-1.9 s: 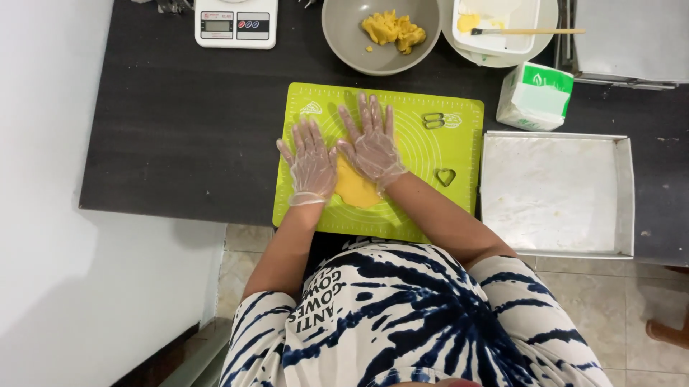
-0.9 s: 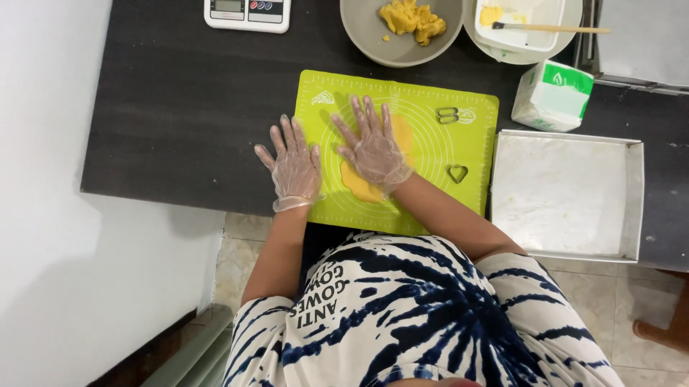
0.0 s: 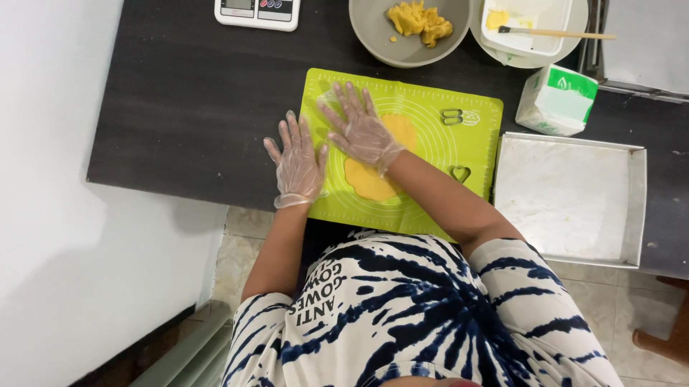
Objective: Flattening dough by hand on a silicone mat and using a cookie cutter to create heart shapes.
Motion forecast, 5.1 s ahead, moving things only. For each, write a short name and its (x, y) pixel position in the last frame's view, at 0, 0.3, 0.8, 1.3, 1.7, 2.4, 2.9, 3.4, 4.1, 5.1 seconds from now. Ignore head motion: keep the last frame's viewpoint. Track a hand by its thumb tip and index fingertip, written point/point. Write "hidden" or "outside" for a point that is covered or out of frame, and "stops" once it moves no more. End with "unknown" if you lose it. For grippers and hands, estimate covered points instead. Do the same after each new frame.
heart-shaped metal cookie cutter: (461, 174) (461, 174) (461, 174) (461, 174) (461, 174) (461, 174) (461, 174) (461, 175) (377, 123) (372, 128)
left hand: (324, 147)/(305, 119) (354, 164)/(346, 140) (358, 162)/(349, 134) (360, 162)/(340, 120) (357, 156)/(336, 116) (349, 150)/(326, 113) (348, 150)/(324, 114) (341, 141)/(322, 113) (347, 147)/(338, 124) (349, 148)/(340, 128)
right hand: (326, 134)/(316, 102) (362, 148)/(362, 129) (362, 171)/(356, 156) (362, 174)/(357, 158) (363, 180)/(357, 164) (359, 178)/(353, 156) (356, 177)/(350, 152) (453, 188)/(459, 162) (379, 131)/(375, 118) (371, 134)/(366, 125)

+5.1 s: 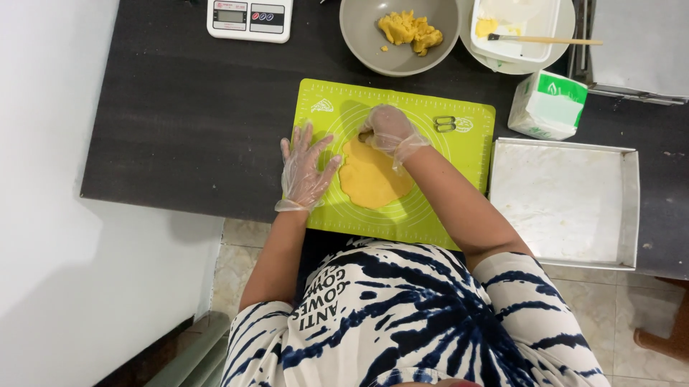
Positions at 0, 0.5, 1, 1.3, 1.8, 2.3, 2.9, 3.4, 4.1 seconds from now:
heart-shaped metal cookie cutter: (366, 137) (365, 138) (365, 137) (367, 137) (384, 124) (391, 152) (406, 189) (443, 195) (450, 194)
left hand: (342, 157)/(333, 138) (344, 157)/(336, 139) (347, 162)/(344, 145) (347, 163)/(344, 145) (345, 162)/(343, 145) (385, 183)/(379, 145) (413, 191)/(409, 174) (443, 197)/(449, 181) (448, 198)/(454, 183)
right hand: (365, 142)/(360, 133) (360, 139)/(365, 132) (368, 143)/(364, 140) (368, 140)/(360, 139) (380, 128)/(373, 124) (397, 166)/(392, 148) (407, 193)/(411, 168) (438, 194)/(444, 178) (444, 190)/(451, 182)

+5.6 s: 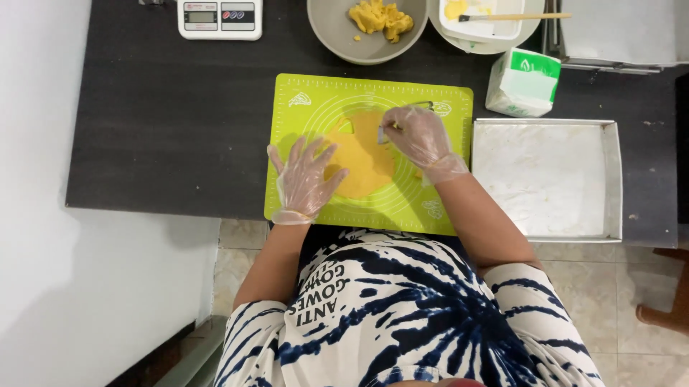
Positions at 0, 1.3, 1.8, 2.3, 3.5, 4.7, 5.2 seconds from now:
heart-shaped metal cookie cutter: (383, 133) (361, 123) (360, 125) (361, 120) (422, 147) (434, 135) (378, 120)
left hand: (349, 169)/(336, 148) (354, 152)/(346, 123) (353, 152)/(343, 123) (357, 152)/(342, 121) (420, 158)/(419, 142) (401, 159)/(391, 137) (368, 156)/(361, 136)
right hand: (388, 130)/(385, 126) (359, 132)/(351, 115) (362, 130)/(363, 122) (359, 130)/(356, 121) (420, 155)/(428, 135) (434, 130)/(430, 123) (379, 115)/(376, 113)

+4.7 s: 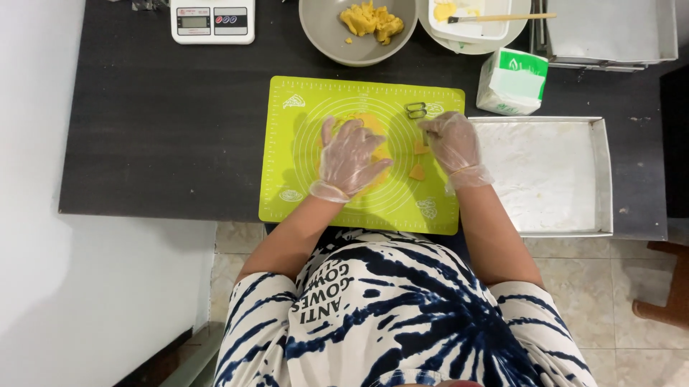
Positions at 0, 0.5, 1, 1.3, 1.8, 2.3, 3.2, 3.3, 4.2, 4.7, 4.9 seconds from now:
heart-shaped metal cookie cutter: (426, 137) (371, 123) (368, 121) (367, 122) (368, 124) (370, 128) (375, 127) (386, 131) (411, 141) (399, 130) (367, 135)
left hand: (394, 161)/(384, 139) (362, 159)/(354, 139) (366, 150)/(356, 127) (365, 149)/(359, 129) (362, 145)/(353, 125) (370, 149)/(363, 134) (366, 148)/(363, 122) (378, 147)/(376, 122) (407, 149)/(403, 143) (373, 149)/(366, 129) (343, 156)/(334, 136)
right hand: (426, 132)/(422, 125) (372, 118)/(369, 116) (375, 118)/(367, 109) (371, 123)/(361, 114) (372, 125)/(364, 117) (371, 128)/(369, 124) (378, 127)/(376, 124) (386, 131)/(384, 123) (410, 142)/(409, 135) (401, 126)/(395, 122) (372, 129)/(367, 127)

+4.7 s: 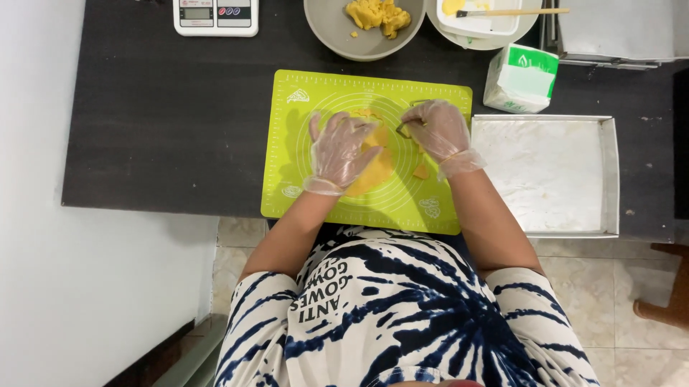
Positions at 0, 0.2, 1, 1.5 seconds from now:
heart-shaped metal cookie cutter: (405, 129) (373, 133) (338, 136) (334, 135)
left hand: (379, 148)/(372, 128) (348, 154)/(339, 135) (331, 149)/(326, 134) (331, 138)/(323, 135)
right hand: (407, 125)/(401, 121) (377, 128)/(372, 126) (341, 127)/(341, 124) (340, 127)/(339, 127)

